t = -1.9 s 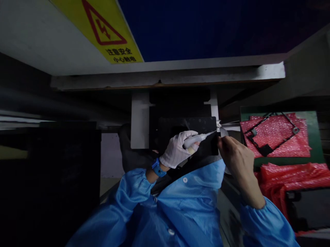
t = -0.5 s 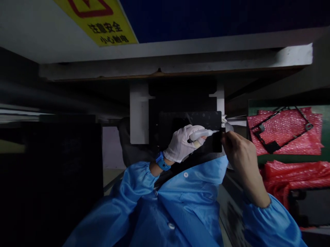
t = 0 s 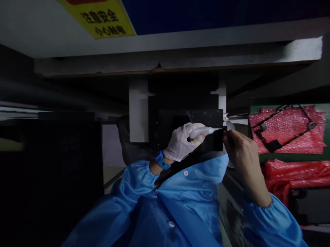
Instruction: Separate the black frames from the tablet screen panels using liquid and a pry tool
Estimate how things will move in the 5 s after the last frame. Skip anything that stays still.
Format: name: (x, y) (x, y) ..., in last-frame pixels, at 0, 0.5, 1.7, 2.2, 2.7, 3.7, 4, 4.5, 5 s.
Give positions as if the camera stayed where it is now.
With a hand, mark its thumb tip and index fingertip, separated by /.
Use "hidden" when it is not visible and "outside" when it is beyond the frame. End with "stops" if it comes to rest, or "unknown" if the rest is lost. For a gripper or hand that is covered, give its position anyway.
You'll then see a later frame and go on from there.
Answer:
small translucent squeeze bottle: (200, 132) (193, 122) (193, 123) (193, 123) (194, 124) (200, 134) (197, 132) (186, 110) (184, 90)
left hand: (203, 132)/(202, 127) (193, 125)/(191, 118) (194, 125)/(192, 119) (194, 126)/(191, 119) (197, 126)/(194, 120) (203, 135)/(201, 130) (199, 132)/(197, 127) (187, 113)/(183, 105) (185, 96)/(185, 87)

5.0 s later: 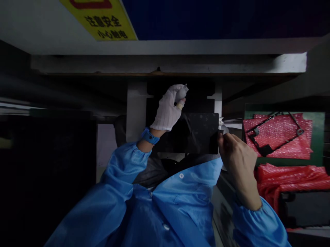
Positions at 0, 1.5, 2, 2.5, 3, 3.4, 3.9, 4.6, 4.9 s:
left hand: (182, 99)/(183, 90) (190, 155)/(198, 119) (191, 155)/(198, 120) stops

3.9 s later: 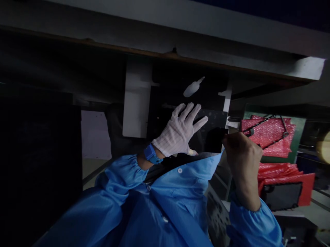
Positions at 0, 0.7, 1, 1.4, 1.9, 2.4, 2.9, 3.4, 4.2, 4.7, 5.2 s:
thin flat pry tool: (226, 132) (226, 131) (226, 131) (226, 131) (227, 131) (227, 131) (227, 131) (226, 131) (226, 132) (232, 133) (242, 142)
right hand: (225, 138)/(225, 142) (225, 137)/(225, 144) (225, 137)/(227, 144) (225, 134)/(228, 144) (225, 134)/(229, 144) (224, 134)/(231, 144) (225, 134)/(232, 145) (225, 135)/(227, 144) (225, 134)/(229, 145) (231, 132)/(234, 146) (244, 145)/(231, 151)

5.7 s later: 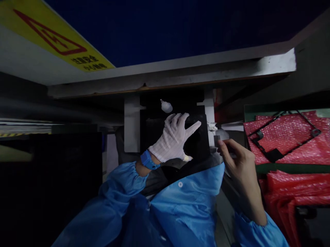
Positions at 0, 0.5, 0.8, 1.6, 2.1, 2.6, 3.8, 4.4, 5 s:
small translucent squeeze bottle: (167, 106) (167, 106) (167, 106) (167, 106) (167, 106) (167, 106) (167, 106) (192, 136) (188, 143)
thin flat pry tool: (217, 140) (211, 133) (209, 131) (209, 132) (211, 131) (210, 131) (210, 132) (210, 132) (220, 144)
left hand: (189, 156)/(197, 121) (195, 158)/(198, 122) (197, 150)/(199, 122) (196, 144)/(198, 121) (193, 140)/(198, 123) (194, 139)/(198, 123) (168, 110)/(161, 101) (193, 139)/(192, 129) (187, 145)/(182, 141)
right hand: (217, 141)/(219, 152) (211, 136)/(213, 145) (209, 136)/(212, 144) (209, 136)/(211, 143) (212, 139)/(209, 142) (209, 136)/(209, 141) (208, 137)/(209, 140) (208, 135)/(211, 142) (219, 146)/(219, 157)

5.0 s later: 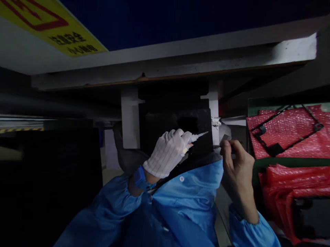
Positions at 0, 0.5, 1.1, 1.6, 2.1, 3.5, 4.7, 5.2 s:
small translucent squeeze bottle: (191, 139) (192, 140) (195, 140) (197, 143) (198, 147) (171, 90) stops
thin flat pry tool: (225, 140) (223, 142) (224, 143) (225, 144) (224, 146) (216, 133) (212, 132) (215, 132)
left hand: (190, 140)/(184, 137) (190, 140)/(188, 136) (194, 142)/(191, 139) (195, 143)/(193, 143) (197, 149)/(194, 149) (171, 96)/(171, 90) (185, 155)/(187, 116) unknown
right hand: (224, 142)/(224, 153) (220, 144)/(221, 155) (221, 145)/(225, 159) (221, 146)/(226, 161) (222, 148)/(226, 163) (217, 138)/(220, 146) (212, 138)/(216, 147) (215, 139)/(216, 146)

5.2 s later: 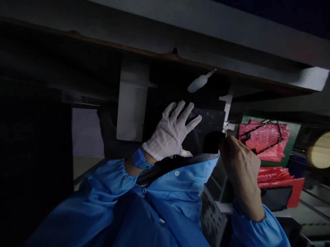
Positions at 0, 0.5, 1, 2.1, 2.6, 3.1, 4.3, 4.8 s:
thin flat pry tool: (223, 136) (223, 136) (223, 136) (224, 136) (224, 136) (222, 135) (225, 135) (234, 123)
right hand: (222, 143)/(222, 149) (224, 143)/(221, 149) (222, 141)/(221, 149) (222, 138)/(228, 150) (221, 140)/(226, 149) (221, 140)/(219, 146) (223, 137)/(226, 150) (231, 121)/(233, 134)

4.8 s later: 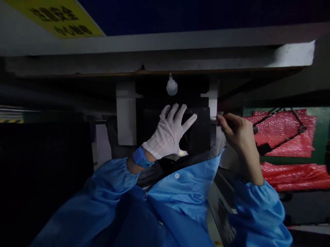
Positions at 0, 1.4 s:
black tablet screen panel with frame: (177, 130) outside
right hand: (214, 114)/(222, 127) (169, 229)/(179, 219)

